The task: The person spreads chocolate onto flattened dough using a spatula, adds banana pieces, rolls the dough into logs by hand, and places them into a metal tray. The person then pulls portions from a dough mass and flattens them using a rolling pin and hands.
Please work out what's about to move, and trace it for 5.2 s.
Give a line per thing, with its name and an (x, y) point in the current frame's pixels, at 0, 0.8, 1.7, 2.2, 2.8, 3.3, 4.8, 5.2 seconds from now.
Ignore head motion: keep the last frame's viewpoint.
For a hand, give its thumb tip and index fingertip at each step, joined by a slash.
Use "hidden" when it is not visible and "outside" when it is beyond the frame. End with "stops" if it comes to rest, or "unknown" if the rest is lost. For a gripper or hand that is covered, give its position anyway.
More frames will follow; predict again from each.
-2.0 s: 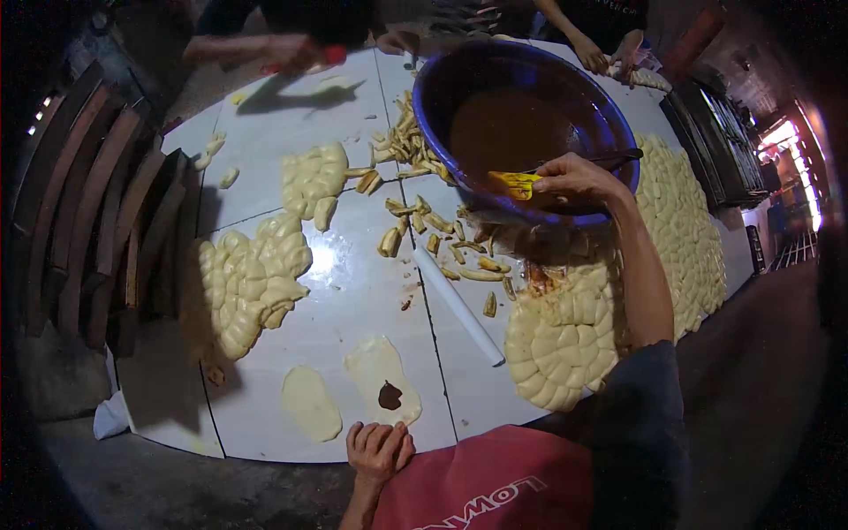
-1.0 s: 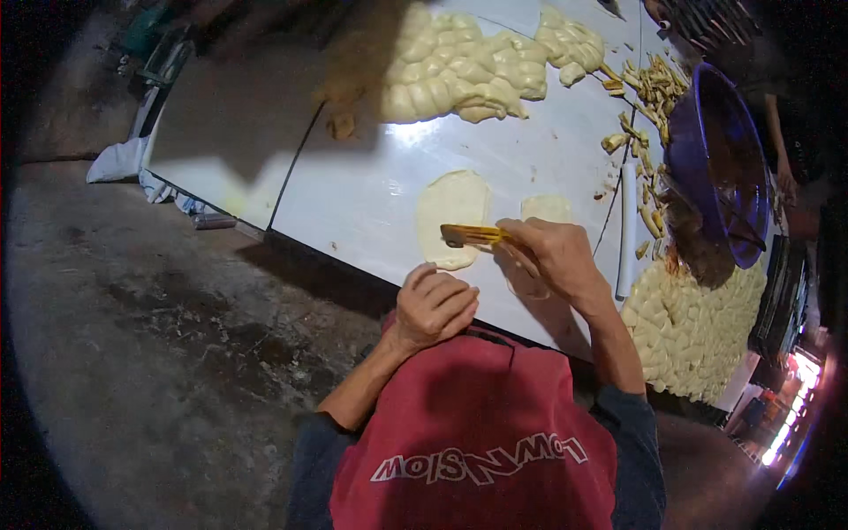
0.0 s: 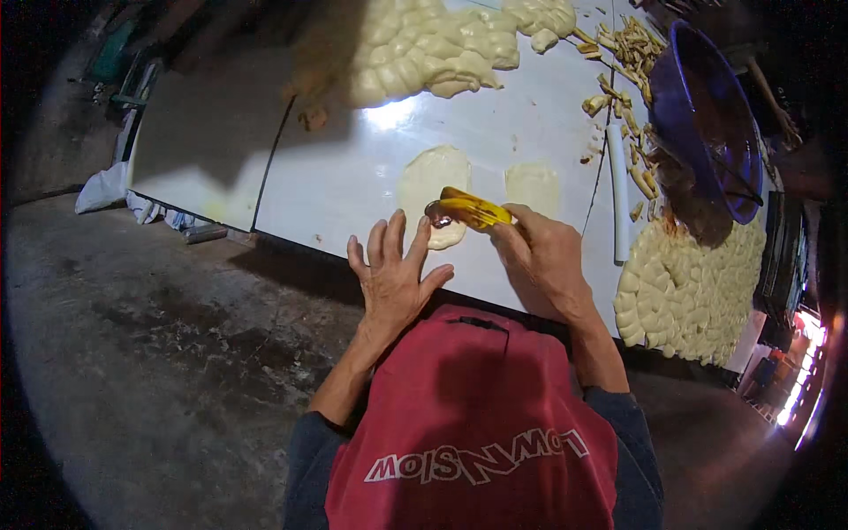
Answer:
yellow spatula: (477, 209) (718, 183) (673, 239) stops
flattened dough piece: (533, 192) (533, 192) (533, 192) (533, 192) (533, 192) (534, 215) (538, 197) (539, 191)
banana piece: hidden hidden hidden (613, 93) (516, 245) (520, 241) hidden hidden
left hand: (452, 272)/(426, 222) (432, 274)/(424, 236) (426, 285)/(421, 258) (432, 288)/(426, 258) (488, 276)/(496, 265) (497, 263)/(503, 253) (502, 218)/(514, 202) (508, 204)/(508, 191)
right hand: (506, 224)/(509, 208) (722, 219)/(724, 210) (622, 114)/(625, 109) (616, 95)/(616, 91) (534, 253)/(534, 240) (535, 268)/(537, 257) (544, 222)/(548, 210) (546, 207)/(545, 201)

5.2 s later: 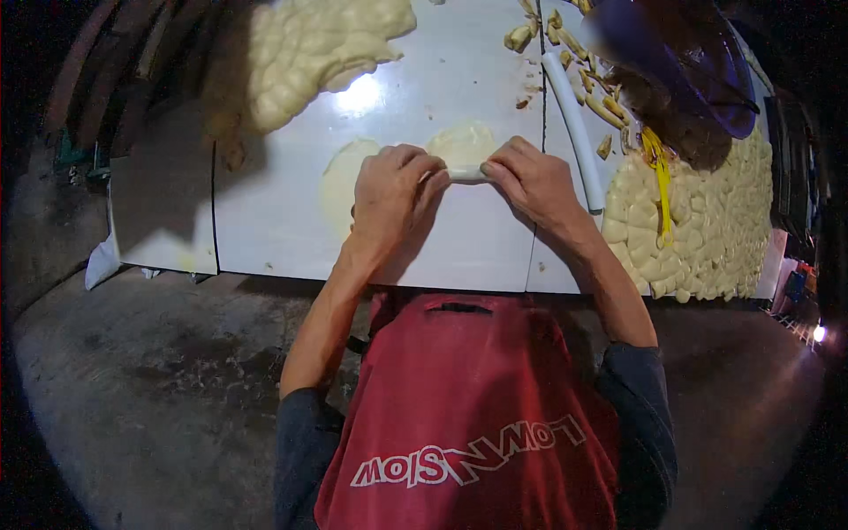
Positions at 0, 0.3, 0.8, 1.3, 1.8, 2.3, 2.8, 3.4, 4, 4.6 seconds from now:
flattened dough piece: (464, 159) (466, 155) (461, 151) (465, 138) (462, 129) (459, 119) (503, 198) stops
banana piece: hidden hidden hidden hidden hidden hidden hidden hidden (393, 196) (377, 222)
left hand: (443, 179)/(440, 165) (445, 182)/(449, 164) (435, 171)/(441, 153) (441, 157)/(446, 135) (441, 145)/(445, 121) (432, 128)/(439, 114) (446, 209)/(458, 175) (362, 235)/(358, 213) (349, 255)/(341, 242) (373, 256)/(369, 242)
right hand: (489, 170)/(490, 162) (490, 180)/(490, 157) (490, 166)/(488, 142) (488, 157)/(485, 131) (484, 143)/(478, 116) (468, 127)/(471, 119) (538, 182)/(543, 159) (601, 91)/(604, 92) (416, 196)/(412, 181) (400, 240)/(393, 222)

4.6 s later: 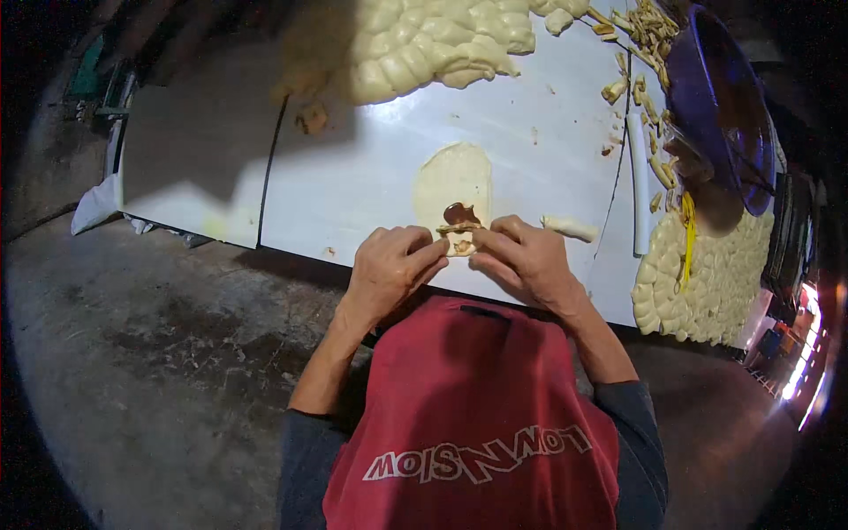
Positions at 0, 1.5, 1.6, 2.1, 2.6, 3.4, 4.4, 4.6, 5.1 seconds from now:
flattened dough piece: (568, 228) (568, 228) (568, 228) (568, 228) (568, 228) (568, 228) (577, 228) (580, 228) (549, 192)
flattened dough piece: (453, 199) (454, 183) (453, 180) (454, 176) (456, 161) (457, 142) (586, 215) (591, 218) (552, 179)
left hand: (443, 260)/(443, 245) (426, 211)/(428, 194) (426, 205)/(428, 191) (427, 194)/(430, 175) (427, 177)/(435, 157) (431, 154)/(432, 133) (548, 223)/(554, 204) (546, 222)/(555, 202) (506, 190)/(516, 160)
right hand: (479, 250)/(476, 231) (484, 208)/(491, 194) (481, 208)/(486, 192) (479, 203)/(479, 181) (483, 187)/(480, 158) (483, 158)/(482, 134) (588, 228)/(587, 210) (586, 234)/(589, 212) (563, 194)/(565, 167)

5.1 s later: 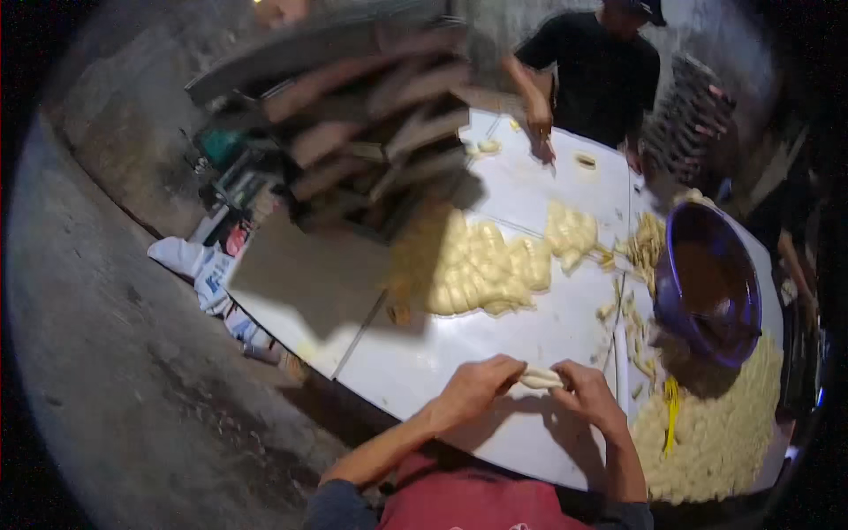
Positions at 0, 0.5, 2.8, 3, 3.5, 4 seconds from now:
flattened dough piece: (538, 383) (362, 165) hidden hidden hidden hidden
flattened dough piece: (539, 374) (377, 155) hidden hidden hidden hidden
left hand: (512, 383)/(521, 364) (318, 173)/(332, 136) unknown
right hand: (553, 387)/(557, 369) (423, 190)/(410, 149) (340, 395)/(355, 356) (458, 402)/(485, 374) (484, 409)/(527, 384) (496, 370)/(522, 341)

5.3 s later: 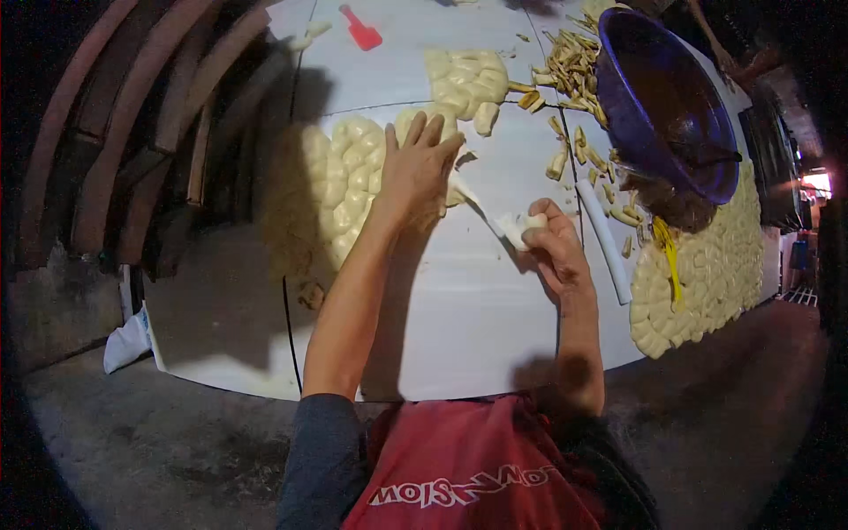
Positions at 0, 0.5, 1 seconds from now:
small dough lump: (522, 228) (459, 320) (439, 312)
left hand: (451, 154)/(457, 136) (423, 246)/(422, 225) (428, 329)/(418, 313)
right hand: (523, 233)/(527, 213) (462, 319)/(460, 296) (442, 310)/(455, 297)

